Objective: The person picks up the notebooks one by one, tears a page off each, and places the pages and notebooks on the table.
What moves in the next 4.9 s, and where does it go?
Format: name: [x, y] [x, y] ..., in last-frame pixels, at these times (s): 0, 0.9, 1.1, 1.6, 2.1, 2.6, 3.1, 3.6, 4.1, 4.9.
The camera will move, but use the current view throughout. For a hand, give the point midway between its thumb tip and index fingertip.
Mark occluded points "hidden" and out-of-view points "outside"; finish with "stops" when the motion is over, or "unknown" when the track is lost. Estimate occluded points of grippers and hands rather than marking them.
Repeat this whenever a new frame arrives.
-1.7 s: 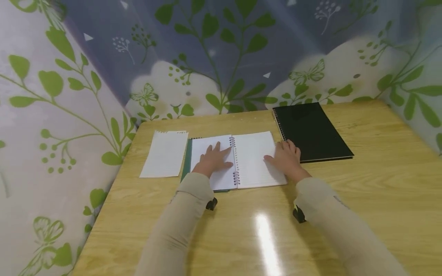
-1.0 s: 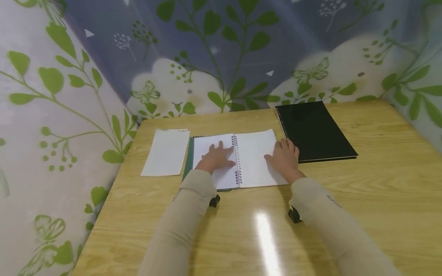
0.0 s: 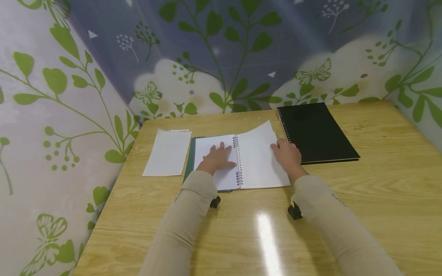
right hand: [272, 147] [273, 147] [274, 147] [275, 148] [273, 147] [272, 151] [272, 154] [273, 151] [273, 155] [281, 174]

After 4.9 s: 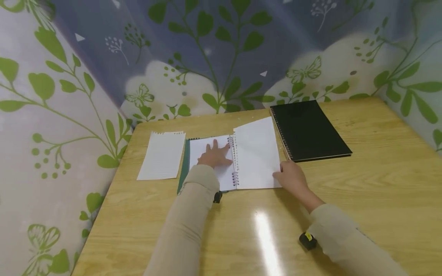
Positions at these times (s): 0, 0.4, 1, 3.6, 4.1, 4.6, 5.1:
purple spiral notebook: hidden hidden hidden [233, 159] [236, 159] [242, 158] [248, 158]
small white notebook page: [257, 155] [258, 156] [259, 156] [366, 131] [368, 131] stops
right hand: [276, 173] [278, 174] [279, 172] [373, 153] unknown

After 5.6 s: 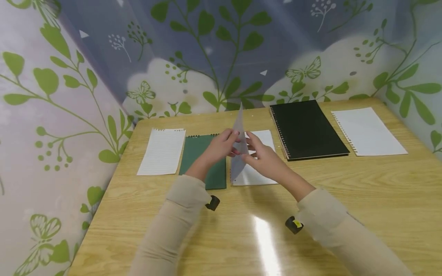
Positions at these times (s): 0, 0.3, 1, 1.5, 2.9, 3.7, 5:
large black spiral notebook: [308, 130] [308, 130] [308, 130] [308, 130] [306, 130] [307, 134] [312, 156]
left hand: [239, 135] [244, 145] [247, 163] [244, 163] [284, 146] [288, 152] [287, 177]
right hand: [243, 142] [258, 145] [273, 162] [268, 165] [333, 147] [334, 143] [340, 169]

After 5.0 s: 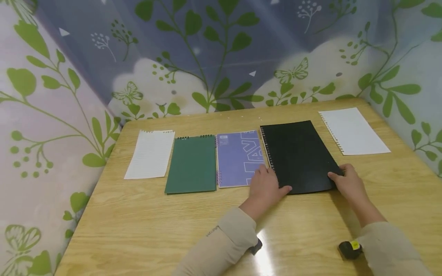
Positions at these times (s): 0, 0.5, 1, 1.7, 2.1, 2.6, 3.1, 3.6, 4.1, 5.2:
large black spiral notebook: [300, 156] [299, 157] [300, 154] [288, 155] [281, 154] [275, 155] [268, 157] [269, 160] [269, 159] hidden
left hand: [277, 178] [280, 176] [274, 163] [261, 121] [251, 115] [234, 125] [222, 135] [217, 145] [217, 151] unknown
right hand: [328, 168] [326, 170] [329, 159] [280, 152] [260, 160] [240, 169] [266, 161] [318, 153] [315, 157] [316, 153]

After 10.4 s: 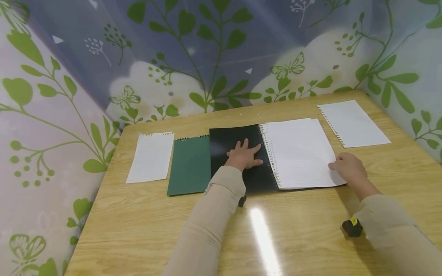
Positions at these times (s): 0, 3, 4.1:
large black spiral notebook: hidden [269, 157] [287, 155]
large white notebook page: [303, 154] [409, 188] [409, 188]
right hand: [328, 164] [390, 159] [273, 127]

